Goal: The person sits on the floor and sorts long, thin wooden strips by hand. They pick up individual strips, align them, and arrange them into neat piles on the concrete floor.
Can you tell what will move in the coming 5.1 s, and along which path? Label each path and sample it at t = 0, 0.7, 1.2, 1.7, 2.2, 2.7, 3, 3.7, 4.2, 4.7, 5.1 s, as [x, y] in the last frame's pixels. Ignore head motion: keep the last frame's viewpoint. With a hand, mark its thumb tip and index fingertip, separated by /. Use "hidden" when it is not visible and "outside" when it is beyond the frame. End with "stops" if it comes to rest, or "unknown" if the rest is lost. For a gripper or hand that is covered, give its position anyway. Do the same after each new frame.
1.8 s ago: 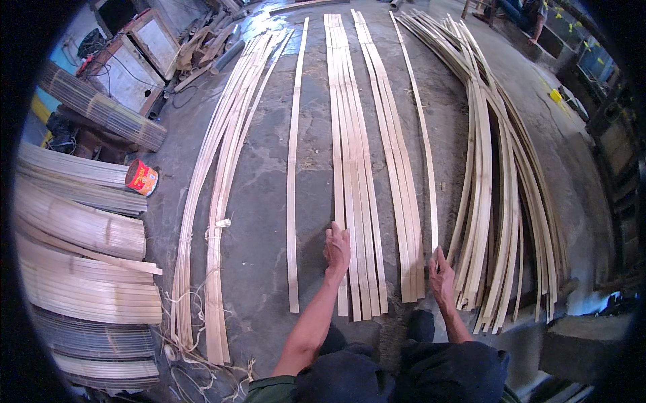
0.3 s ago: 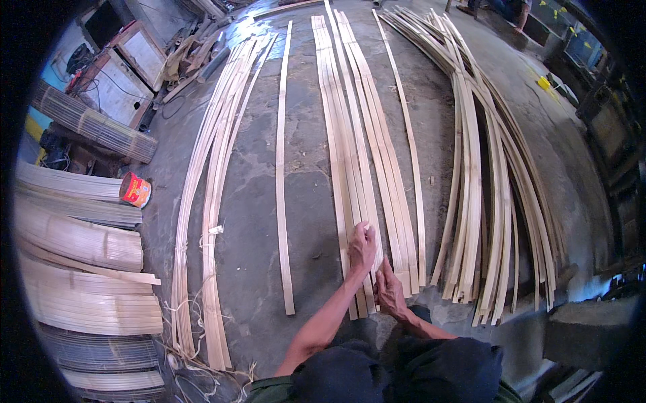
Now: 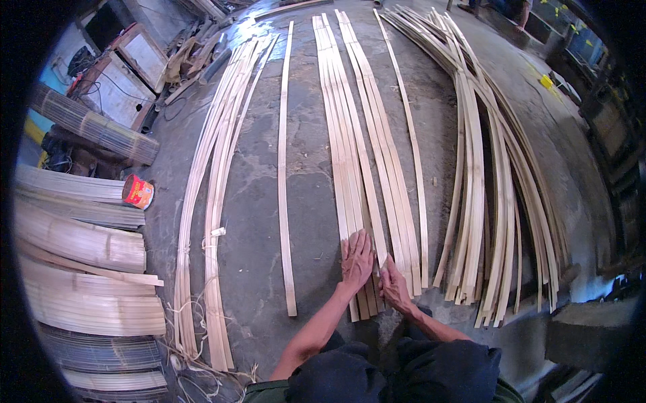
long pale bamboo strip: [363, 156] [363, 155] [369, 154] [374, 154] [388, 140] [400, 150] [401, 150] [382, 148] [362, 151] [357, 153] [362, 156]
right hand: [382, 269]/[388, 253] [380, 281]/[387, 262] [386, 277]/[394, 259] [392, 277]/[399, 262] [411, 266]/[419, 248] [421, 261]/[423, 247] [423, 264]/[427, 248] [399, 271]/[404, 254] [380, 282]/[380, 265] [378, 286]/[387, 264] [383, 288]/[390, 266]

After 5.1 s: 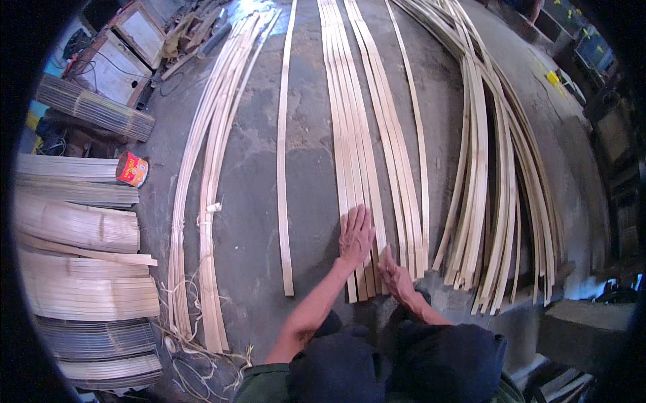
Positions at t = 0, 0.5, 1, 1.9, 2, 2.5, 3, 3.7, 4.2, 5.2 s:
long pale bamboo strip: [365, 133] [372, 154] [373, 178] [365, 173] [372, 153] [364, 118] [362, 114] [365, 119] [363, 123] [362, 124]
left hand: [373, 229]/[367, 209] [372, 230]/[367, 209] [374, 229]/[375, 212] [375, 236]/[363, 211] [387, 235]/[374, 207] [384, 165]/[363, 142] [370, 160]/[361, 141] [377, 162]/[363, 142] [379, 180]/[363, 157] [374, 178]/[364, 157]
right hand: [381, 269]/[389, 248] [379, 270]/[390, 248] [388, 268]/[393, 246] [377, 279]/[383, 252] [382, 280]/[390, 253] [381, 282]/[388, 257] stops

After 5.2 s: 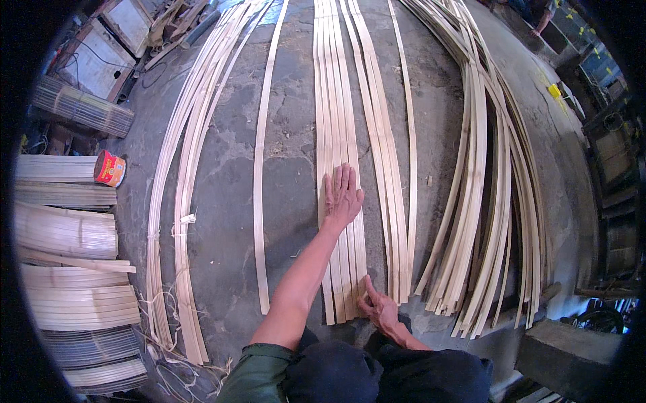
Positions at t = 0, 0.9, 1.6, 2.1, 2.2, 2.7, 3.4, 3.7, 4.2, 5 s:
long pale bamboo strip: [259, 141] [259, 141] [267, 136] [264, 134] [273, 133] [308, 139] [302, 140] [293, 139] [313, 137] [312, 147]
left hand: [360, 191]/[350, 168] [339, 248]/[323, 227] [273, 235]/[261, 231] [272, 224]/[268, 225] [280, 223]/[276, 222] [313, 231]/[305, 231] [302, 231]/[312, 240] [301, 232]/[294, 223] [321, 238]/[309, 225] [322, 238]/[309, 226]
right hand: [359, 301]/[368, 277] [408, 262]/[417, 244] [378, 282]/[379, 267] [369, 291]/[366, 278] [368, 291]/[364, 279] [366, 293]/[363, 283] stops

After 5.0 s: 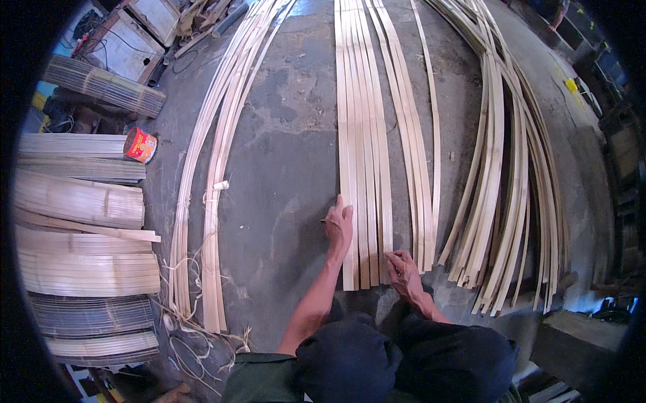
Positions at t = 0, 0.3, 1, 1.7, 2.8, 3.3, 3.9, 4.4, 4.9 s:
long pale bamboo strip: [343, 123] [346, 125] [380, 98] [392, 119] [393, 126] [392, 121] [393, 138] [393, 143] [393, 145]
left hand: [350, 208]/[338, 197] [350, 208]/[339, 196] [392, 187]/[389, 189] [390, 225]/[386, 202] stops
right hand: [390, 264]/[387, 254] [391, 265]/[388, 254] [389, 250]/[398, 229] [401, 249]/[410, 232] [396, 253]/[409, 229] stops

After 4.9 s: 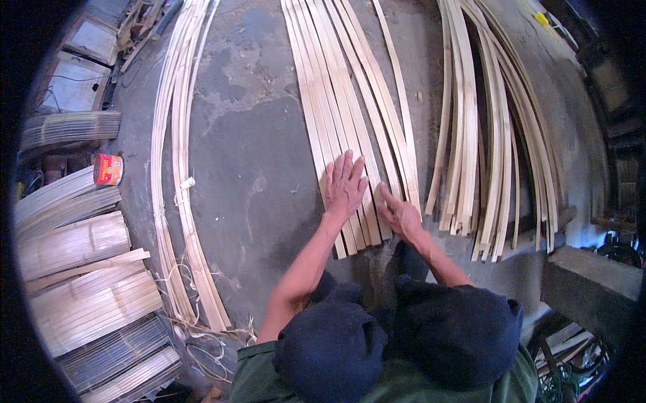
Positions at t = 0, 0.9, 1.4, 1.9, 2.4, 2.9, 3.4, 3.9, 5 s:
long pale bamboo strip: [353, 97] [346, 73] [346, 69] [345, 68] [349, 69] [380, 51] [357, 69] [346, 71] [341, 74]
long pale bamboo strip: [370, 99] [370, 99] [370, 99] [370, 99] [370, 99] [370, 99] [370, 99] [370, 99] [352, 69]
left hand: [366, 179]/[362, 158] [383, 185]/[370, 159] [379, 183]/[365, 157] [381, 183]/[366, 161] [378, 180]/[365, 160] [375, 185]/[360, 161] [372, 182]/[351, 160] [380, 185]/[369, 162] [380, 189]/[373, 166]
right hand: [380, 206]/[383, 182] [394, 202]/[403, 180] [385, 209]/[390, 192] [385, 215]/[393, 188] [383, 209]/[390, 194] [405, 189]/[408, 184] [392, 198]/[397, 177] [386, 208]/[389, 187] [391, 207]/[400, 183]

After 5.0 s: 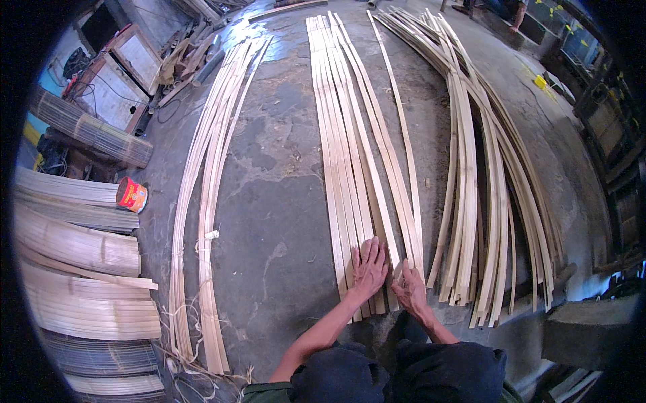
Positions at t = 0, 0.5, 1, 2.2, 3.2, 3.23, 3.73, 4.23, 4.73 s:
long pale bamboo strip: [369, 156] [371, 157] [360, 145] [377, 150] [374, 159] [373, 159] [375, 159] [376, 158] [350, 155]
left hand: [386, 265]/[381, 244] [386, 265]/[381, 244] [383, 230]/[371, 217] [391, 231]/[379, 214] [387, 252]/[377, 237] [387, 249]/[378, 236] [396, 248]/[386, 239] [369, 252]/[361, 238] [351, 259]/[339, 241]
right hand: [396, 281]/[405, 259] [398, 275]/[407, 257] [391, 281]/[395, 262] [394, 272]/[405, 253] [399, 276]/[406, 259] [399, 275]/[405, 259] [399, 277]/[404, 262] [399, 280]/[407, 260] [375, 278]/[380, 260]

